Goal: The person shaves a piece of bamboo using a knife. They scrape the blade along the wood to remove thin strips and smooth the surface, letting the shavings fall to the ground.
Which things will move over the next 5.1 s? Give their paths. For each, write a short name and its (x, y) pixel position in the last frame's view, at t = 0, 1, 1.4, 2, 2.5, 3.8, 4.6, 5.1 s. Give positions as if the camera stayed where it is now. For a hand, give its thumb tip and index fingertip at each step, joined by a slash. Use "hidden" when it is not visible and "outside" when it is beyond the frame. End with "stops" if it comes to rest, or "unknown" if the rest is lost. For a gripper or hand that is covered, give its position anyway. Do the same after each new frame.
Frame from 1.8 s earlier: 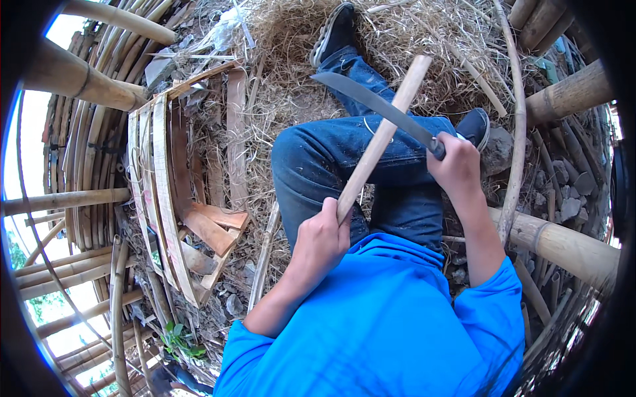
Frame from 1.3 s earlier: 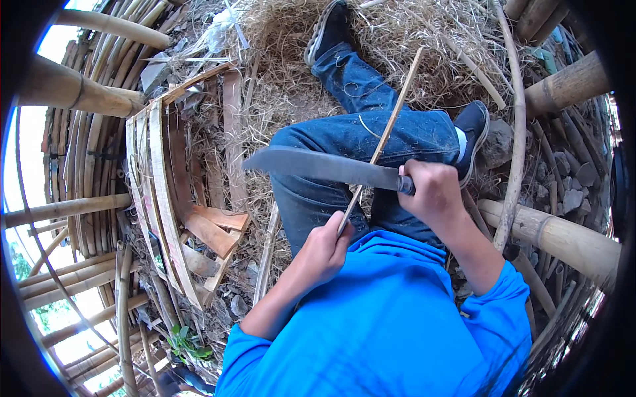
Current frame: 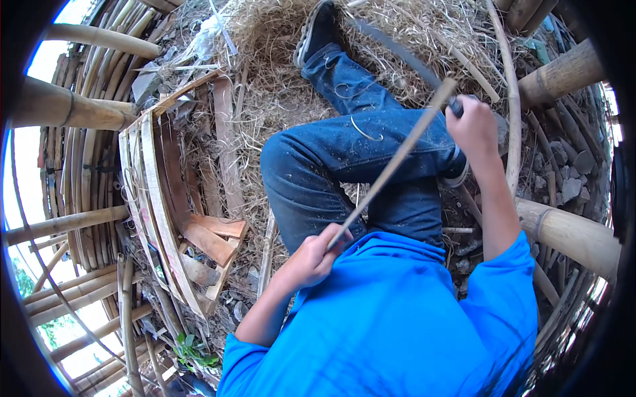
large knife with dark handle: (410, 61) (344, 138) (467, 60) (299, 167) (454, 64) (335, 127) (294, 170) (417, 54)
flat bamboo strip: (389, 171) (357, 163) (369, 178) (344, 156) (347, 174) (334, 151) (331, 158) (355, 174)
left hand: (339, 236)/(347, 232) (346, 217)/(347, 216) (335, 237)/(338, 239) (333, 218)/(341, 220) (332, 237)/(338, 236) (322, 204)/(324, 208) (320, 213)/(323, 223) (326, 238)/(325, 235)
right hand: (443, 110)/(449, 110) (410, 141)/(416, 133) (480, 89)/(484, 93) (372, 169)/(378, 164) (475, 98)/(479, 102) (399, 116)/(403, 111) (362, 175)/(370, 167) (447, 93)/(449, 94)

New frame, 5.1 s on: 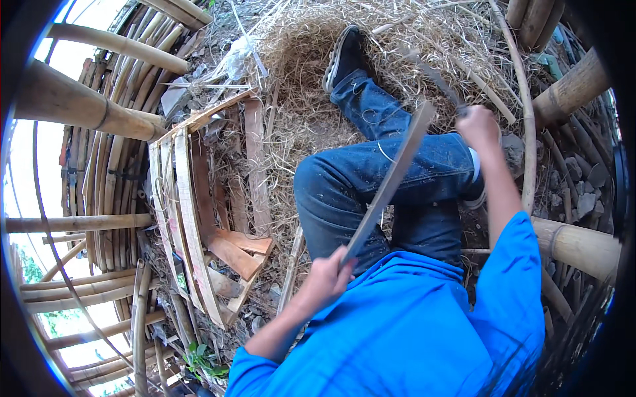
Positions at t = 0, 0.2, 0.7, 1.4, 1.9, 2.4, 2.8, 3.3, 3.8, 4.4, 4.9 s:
large knife with dark handle: (439, 81) (478, 83) (340, 170) (340, 174) (342, 190) (452, 84) (335, 198) (468, 94) (344, 199) (473, 92) (345, 204)
flat bamboo strip: (383, 197) (322, 211) (358, 182) (367, 184) (370, 176) (361, 180) (374, 167) (378, 195) (381, 174) (367, 188) (377, 173)
left hand: (353, 256)/(352, 253) (324, 248)/(327, 259) (350, 237)/(348, 238) (354, 227)/(352, 240) (352, 234)/(350, 234) (347, 241)/(345, 243) (356, 227)/(352, 228) (355, 255)/(350, 255) (358, 233)/(353, 234) (351, 244)/(347, 244) (357, 231)/(350, 232)
right hand: (468, 118)/(470, 119) (495, 118)/(497, 121) (402, 162)/(404, 156) (402, 184)/(409, 184) (398, 189)/(408, 185) (473, 130)/(477, 134) (399, 199)/(407, 192) (487, 127)/(493, 132) (403, 205)/(411, 200) (484, 134)/(487, 139) (400, 204)/(411, 196)

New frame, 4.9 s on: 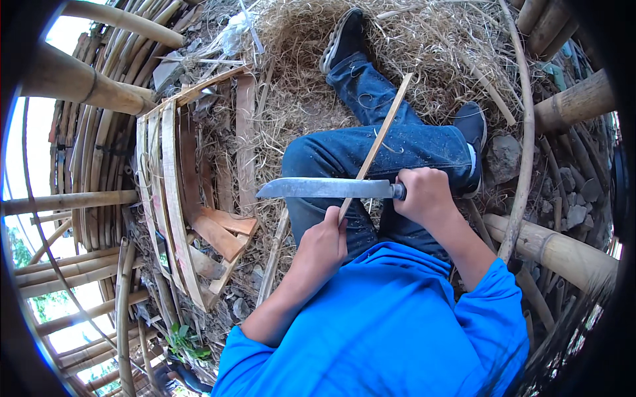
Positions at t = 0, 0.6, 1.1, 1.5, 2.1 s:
large knife with dark handle: (334, 189) (391, 125) (333, 189) (371, 129) (389, 118)
flat bamboo strip: (370, 159) (365, 165) (373, 169) (368, 174) (342, 179)
left hand: (344, 218)/(337, 218) (346, 230)/(348, 233) (350, 231)/(350, 231) (346, 232)/(345, 232) (334, 233)/(337, 239)
right hand: (391, 193)/(403, 184) (428, 172)/(434, 173) (396, 188)/(403, 180) (422, 148)/(428, 146) (428, 156)/(432, 153)

